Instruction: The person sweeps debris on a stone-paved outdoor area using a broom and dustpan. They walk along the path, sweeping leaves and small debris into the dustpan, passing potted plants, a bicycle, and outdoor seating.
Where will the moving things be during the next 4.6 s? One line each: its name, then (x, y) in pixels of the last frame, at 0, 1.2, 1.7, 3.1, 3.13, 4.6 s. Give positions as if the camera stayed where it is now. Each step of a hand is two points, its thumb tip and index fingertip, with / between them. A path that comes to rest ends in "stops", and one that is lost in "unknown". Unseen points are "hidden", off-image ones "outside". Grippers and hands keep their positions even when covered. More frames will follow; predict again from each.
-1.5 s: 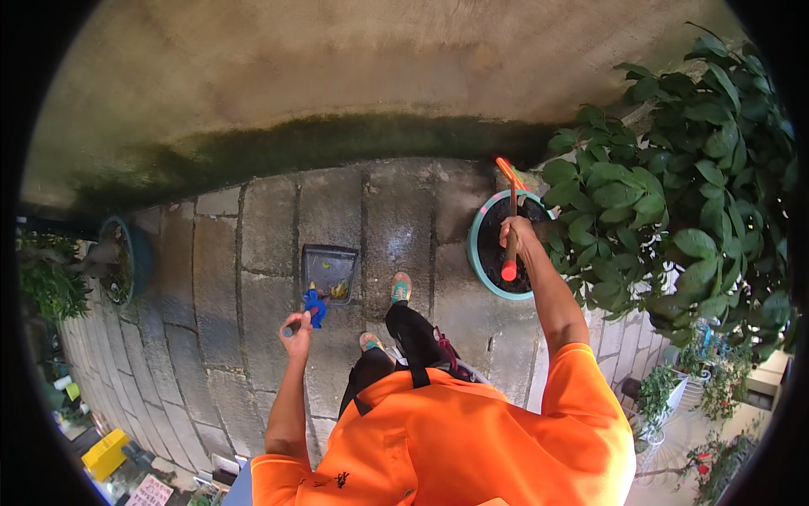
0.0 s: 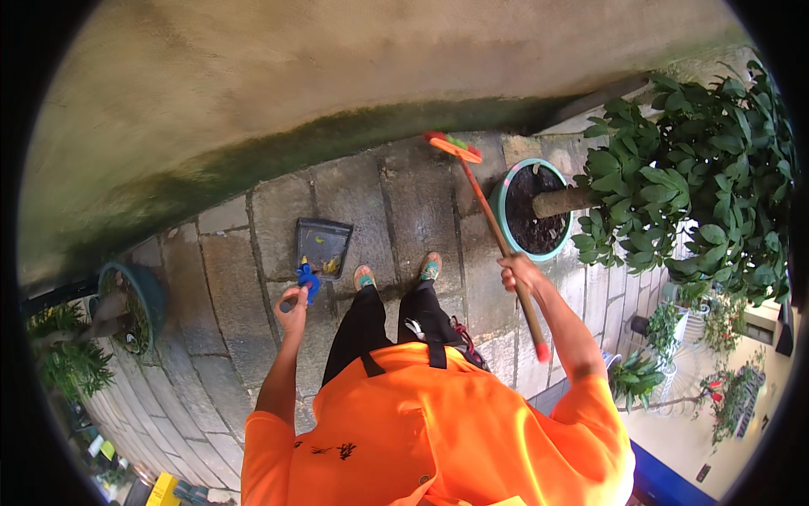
orange broom with long handle: (487, 213) (493, 329) (536, 219) (226, 277) (229, 284) (224, 264)
black long-handled dustpan with blue rag: (319, 256) (337, 254) (336, 280) (282, 338) (279, 342) (269, 339)
left hand: (303, 288)/(302, 295) (314, 285)/(311, 289) (309, 344)/(308, 348) (279, 395)/(285, 394) (282, 401)/(288, 399) (274, 271)/(275, 275)
right hand: (501, 267)/(507, 268) (509, 407)/(508, 414) (544, 260)/(542, 264) (265, 296)/(277, 298) (276, 301)/(288, 303) (301, 339)/(297, 334)

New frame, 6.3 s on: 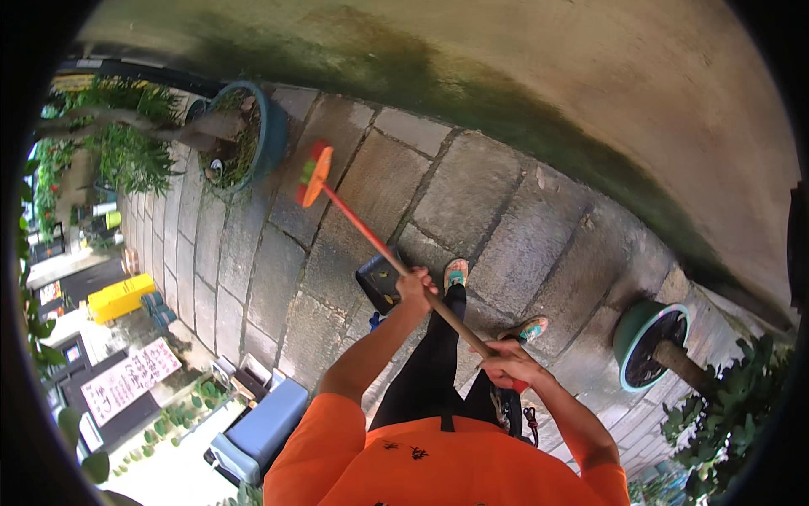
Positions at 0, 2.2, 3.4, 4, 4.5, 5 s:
orange broom with long handle: (373, 238) (399, 195) (587, 324) (588, 340) (596, 315) (618, 313)
black long-handled dustpan with blue rag: (380, 286) (380, 286) (380, 286) (380, 286) (387, 286) (409, 258)
left hand: (423, 270)/(418, 269) (450, 234)/(450, 239) (582, 369)/(577, 371) (404, 358)/(404, 358) (337, 348)/(338, 349) (362, 306)/(360, 308)
right hand: (486, 367)/(472, 353) (478, 364)/(468, 344) (571, 484)/(568, 469) (588, 439)/(585, 425) (614, 394)/(616, 380) (618, 392)/(616, 386)

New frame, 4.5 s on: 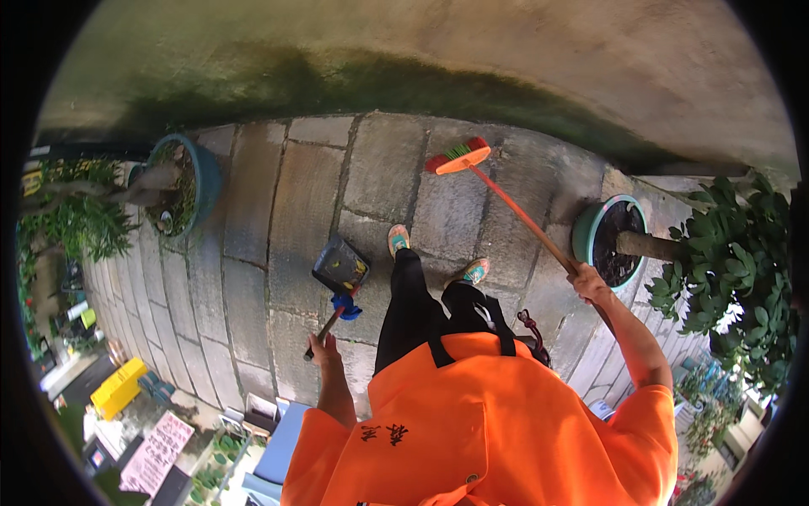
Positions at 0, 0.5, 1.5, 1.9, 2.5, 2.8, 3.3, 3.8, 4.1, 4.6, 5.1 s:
orange broom with long handle: (518, 211) (535, 200) (499, 204) (525, 215) (483, 197) (551, 208) (462, 196) (486, 229) (456, 236) (526, 302) (482, 376)
black long-handled dustpan with blue rag: (341, 273) (349, 237) (452, 142) (441, 137) (431, 143) (429, 138) (415, 136) (450, 147) (441, 150) (469, 190) (500, 249)
left hand: (309, 333)/(312, 336) (309, 275)/(309, 278) (470, 122)/(462, 120) (435, 110)/(428, 112) (431, 110)/(425, 113) (417, 106)/(410, 109) (408, 104)/(400, 108) (449, 126)/(441, 124) (446, 122)/(439, 122) (472, 153)/(465, 151) (522, 233)/(516, 228)
right hand: (572, 275)/(569, 263) (573, 270)/(569, 268) (473, 285)/(473, 279) (500, 308)/(500, 295) (481, 305)/(478, 293) (527, 253)/(526, 255) (453, 316)/(455, 297) (440, 291)/(442, 289) (400, 331)/(406, 316) (488, 319)/(501, 316) (416, 406)/(432, 399)

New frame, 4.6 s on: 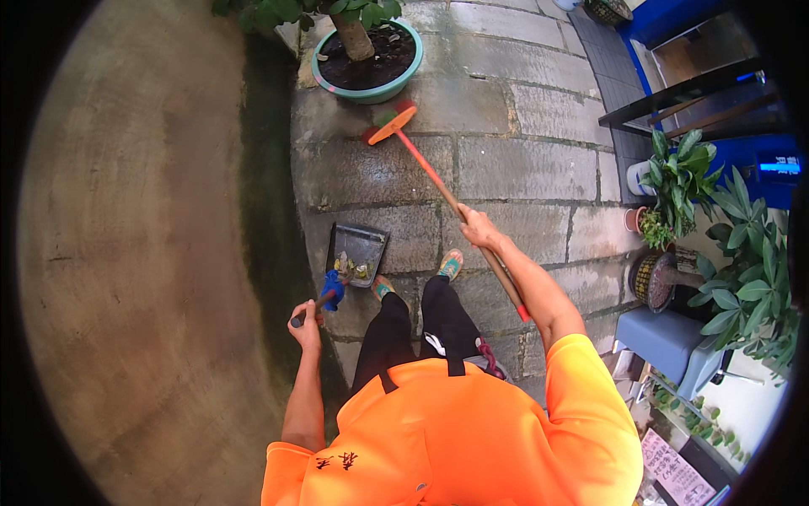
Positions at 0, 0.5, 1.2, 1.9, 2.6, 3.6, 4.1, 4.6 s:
orange broom with long handle: (439, 183) (533, 212) (497, 166) (552, 187) (552, 244) (551, 250) (533, 215) (517, 268)
black long-handled dustpan with blue rag: (353, 259) (405, 213) (408, 152) (437, 137) (447, 144) (491, 195) (622, 83) (622, 83)
left hand: (310, 300)/(312, 304) (360, 234)/(358, 240) (374, 164)/(370, 170) (425, 137)/(417, 139) (425, 140)/(418, 140) (464, 187)/(477, 172) (687, 60)/(753, 208) unknown
right hand: (465, 226)/(461, 207) (570, 288)/(565, 263) (528, 231)/(522, 209) (543, 236)/(552, 224) (542, 322)/(546, 314) (525, 337)/(531, 323) (505, 341)/(510, 330) (506, 334)/(514, 322)

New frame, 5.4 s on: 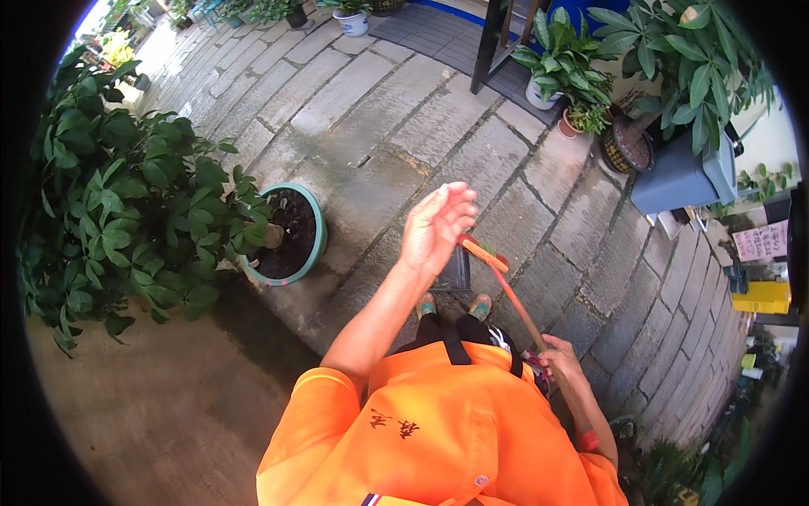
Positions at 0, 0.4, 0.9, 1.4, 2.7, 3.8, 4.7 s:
orange broom with long handle: (516, 304) (538, 300) (597, 256) (638, 205) (629, 175) (626, 155) (650, 174)
black long-handled dustpan with blue rag: (454, 271) (454, 271) (488, 243) (571, 169) (609, 128) (605, 128) (598, 125)
left hand: (440, 191)/(459, 187) (402, 276)/(413, 255) (447, 258)/(441, 257) (504, 165)/(500, 172) (558, 115)/(553, 117) (553, 112)/(548, 114) (544, 112)/(538, 115)
right hand: (541, 357)/(545, 338) (560, 369)/(564, 346) (610, 303)/(610, 290) (634, 234)/(635, 230) (624, 196)/(631, 185) (617, 168)/(616, 171) (658, 208)/(653, 200)

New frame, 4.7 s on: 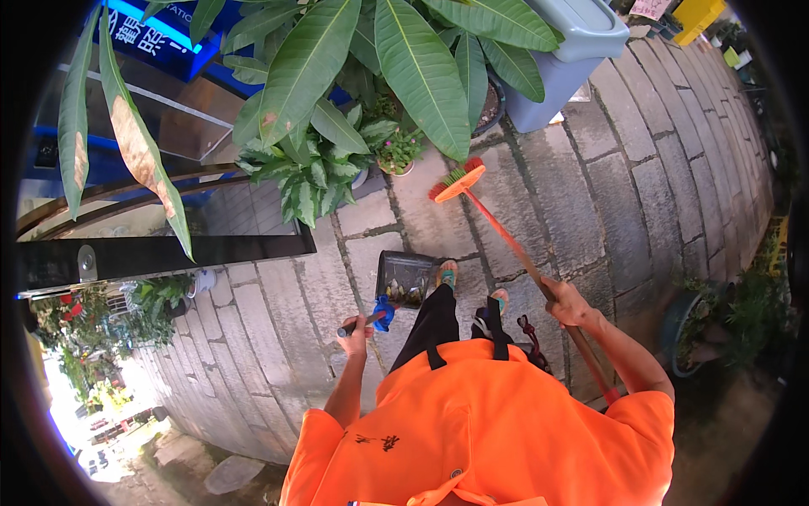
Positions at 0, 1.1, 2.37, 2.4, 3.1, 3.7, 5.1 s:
orange broom with long handle: (511, 242) (502, 235) (493, 281) (496, 274) (504, 266) (495, 287) (487, 284)
black long-handled dustpan with blue rag: (404, 283) (406, 268) (428, 230) (429, 229) (429, 229) (428, 233) (420, 240)
left hand: (360, 315)/(361, 319) (371, 286)/(370, 291) (410, 230)/(406, 236) (408, 231)/(405, 237) (400, 229)/(399, 233) (396, 235)/(394, 239) (381, 245)/(379, 248)
right hand: (550, 301)/(540, 279) (546, 285)/(533, 260) (532, 363)/(531, 337) (534, 360)/(533, 333) (540, 347)/(537, 317) (534, 361)/(533, 335) (529, 355)/(522, 328)

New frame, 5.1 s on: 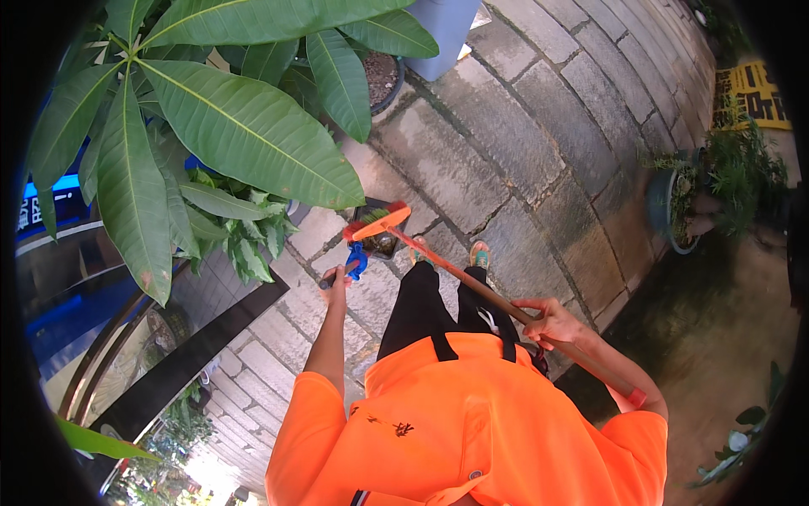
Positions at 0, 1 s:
orange broom with long handle: (458, 273) (469, 228)
left hand: (340, 266)/(340, 268) (340, 285)/(341, 286)
right hand: (529, 329)/(511, 301) (521, 301)/(506, 268)

